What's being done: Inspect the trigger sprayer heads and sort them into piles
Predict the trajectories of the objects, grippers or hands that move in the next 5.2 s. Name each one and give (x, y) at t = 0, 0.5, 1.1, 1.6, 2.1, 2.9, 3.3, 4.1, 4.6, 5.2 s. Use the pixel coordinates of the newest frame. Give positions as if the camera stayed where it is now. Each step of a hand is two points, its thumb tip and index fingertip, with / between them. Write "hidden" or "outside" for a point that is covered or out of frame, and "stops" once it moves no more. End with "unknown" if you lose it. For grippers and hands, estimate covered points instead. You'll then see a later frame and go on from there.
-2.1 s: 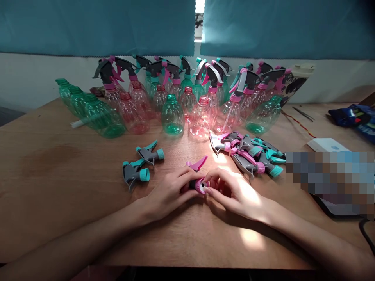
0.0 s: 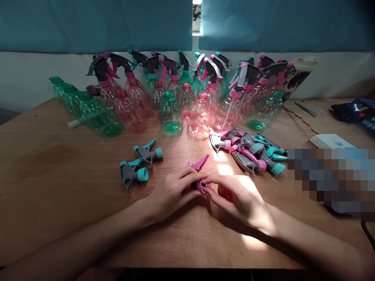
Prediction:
pink and grey trigger sprayer head: (196, 179) (196, 177) (188, 170) (154, 167) (148, 164) stops
pink and grey trigger sprayer head: (219, 141) (219, 141) (219, 141) (219, 141) (220, 141) (202, 164) (201, 167) (204, 169) (209, 173) (211, 175)
left hand: (204, 191)/(209, 178) (201, 188)/(207, 176) (194, 181)/(198, 169) (155, 184)/(166, 167) (215, 156)/(217, 149) (207, 173)/(205, 166) (207, 178)/(205, 167) (206, 178)/(210, 169) (210, 185)/(214, 177) (215, 188)/(216, 180)
right hand: (208, 191)/(202, 182) (208, 191)/(201, 191) (208, 189)/(199, 180) (208, 186)/(204, 178) (210, 194)/(230, 207) (219, 173)/(219, 171) (213, 183)/(210, 169) (211, 185)/(208, 173) (211, 190)/(214, 181) (208, 191)/(207, 183)

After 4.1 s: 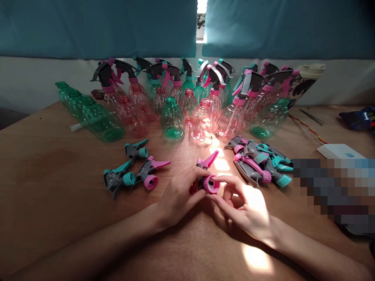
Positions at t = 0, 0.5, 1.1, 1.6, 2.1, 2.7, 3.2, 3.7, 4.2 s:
pink and grey trigger sprayer head: (206, 179) (211, 184) (213, 186) (208, 180) (204, 175) (205, 177) (206, 181) stops
left hand: (207, 189)/(212, 180) (212, 197)/(217, 188) (217, 200)/(218, 192) (211, 190)/(213, 181) (208, 187)/(211, 175) (207, 187)/(212, 176) (209, 192)/(214, 181) stops
right hand: (213, 197)/(210, 184) (212, 203)/(216, 193) (210, 205)/(209, 194) (211, 189)/(219, 194) (218, 176)/(219, 168) (218, 178)/(219, 194) (214, 185)/(224, 206) unknown

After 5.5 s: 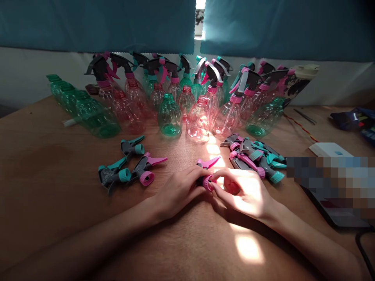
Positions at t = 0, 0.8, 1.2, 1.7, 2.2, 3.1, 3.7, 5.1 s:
pink and grey trigger sprayer head: (204, 178) (204, 177) (203, 176) (146, 144) (118, 148) (122, 151) stops
teal and grey trigger sprayer head: (251, 150) (251, 150) (251, 150) (251, 150) (251, 150) (256, 150) (193, 172) (197, 178)
left hand: (208, 189)/(212, 180) (206, 188)/(211, 179) (206, 187)/(209, 176) (153, 160)/(156, 139) (152, 160)/(163, 155) (252, 148)/(258, 152) (201, 184)/(205, 172) (200, 188)/(204, 179)
right hand: (214, 186)/(210, 183) (210, 197)/(207, 185) (214, 191)/(209, 181) (213, 192)/(211, 184) (202, 208)/(209, 204) (210, 212)/(221, 213) (212, 181)/(218, 193) (203, 193)/(199, 180)

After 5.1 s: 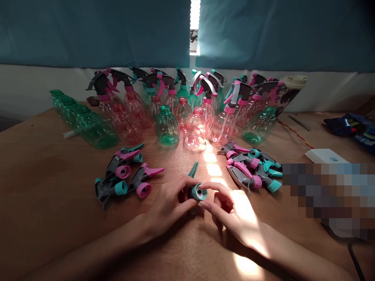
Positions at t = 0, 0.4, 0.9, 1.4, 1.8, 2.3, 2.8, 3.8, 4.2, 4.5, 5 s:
teal and grey trigger sprayer head: (195, 188) (195, 188) (192, 187) (196, 192) (196, 194) (197, 194) (199, 197) (196, 191) (191, 183) (193, 186) (197, 191)
left hand: (197, 199)/(201, 190) (198, 199)/(202, 190) (195, 198)/(199, 189) (200, 204)/(202, 197) (200, 204)/(203, 196) (201, 204)/(206, 196) (205, 209)/(207, 201) (200, 200)/(201, 193) (193, 192)/(196, 185) (196, 196)/(200, 188) (201, 202)/(206, 192)
right hand: (200, 205)/(197, 191) (198, 212)/(198, 198) (198, 208)/(194, 190) (199, 207)/(199, 196) (200, 208)/(201, 196) (199, 208)/(199, 193) (200, 215)/(206, 204) (202, 201)/(208, 203) (208, 185)/(209, 174) (214, 180)/(210, 185) (204, 197)/(210, 193)

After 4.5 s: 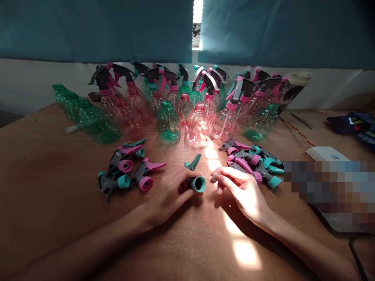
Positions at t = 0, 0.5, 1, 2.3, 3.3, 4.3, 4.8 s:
teal and grey trigger sprayer head: (193, 180) (198, 186) (202, 190) (199, 189) (198, 186) (197, 182) (195, 178)
left hand: (196, 190)/(200, 182) (202, 196)/(206, 187) (205, 202)/(210, 192) (203, 200)/(208, 189) (204, 198)/(209, 186) (200, 192)/(205, 180) (198, 188)/(203, 177)
right hand: (215, 175)/(210, 180) (204, 191)/(210, 187) (214, 181)/(218, 174) (214, 200)/(206, 176) (213, 194)/(206, 171) (210, 190)/(204, 185) (202, 198)/(197, 184)

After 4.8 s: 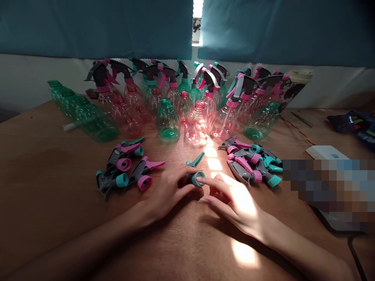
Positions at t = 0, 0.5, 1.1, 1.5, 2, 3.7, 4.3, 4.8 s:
teal and grey trigger sprayer head: (194, 176) (192, 175) (150, 159) (167, 157) (165, 154) (158, 154) stops
pink and grey trigger sprayer head: (243, 170) (243, 170) (243, 170) (243, 170) (243, 170) (218, 171) (213, 181) (196, 189)
pink and grey trigger sprayer head: (230, 145) (230, 145) (230, 145) (230, 145) (230, 145) hidden (210, 157) (207, 157)
pink and grey trigger sprayer head: (247, 156) (247, 156) (247, 156) (247, 156) (247, 156) hidden (248, 170) (228, 170)
left hand: (197, 187)/(202, 175) (196, 186)/(200, 173) (139, 157)/(154, 149) (171, 159)/(173, 151) (158, 154)/(168, 156) (213, 168)/(211, 169) (225, 201)/(220, 178) (195, 193)/(207, 185)
right hand: (202, 197)/(197, 183) (210, 198)/(205, 180) (207, 196)/(205, 197) (207, 194)/(206, 200) (205, 195)/(207, 204) (226, 167)/(222, 162) (212, 176)/(209, 168) (223, 165)/(221, 161)

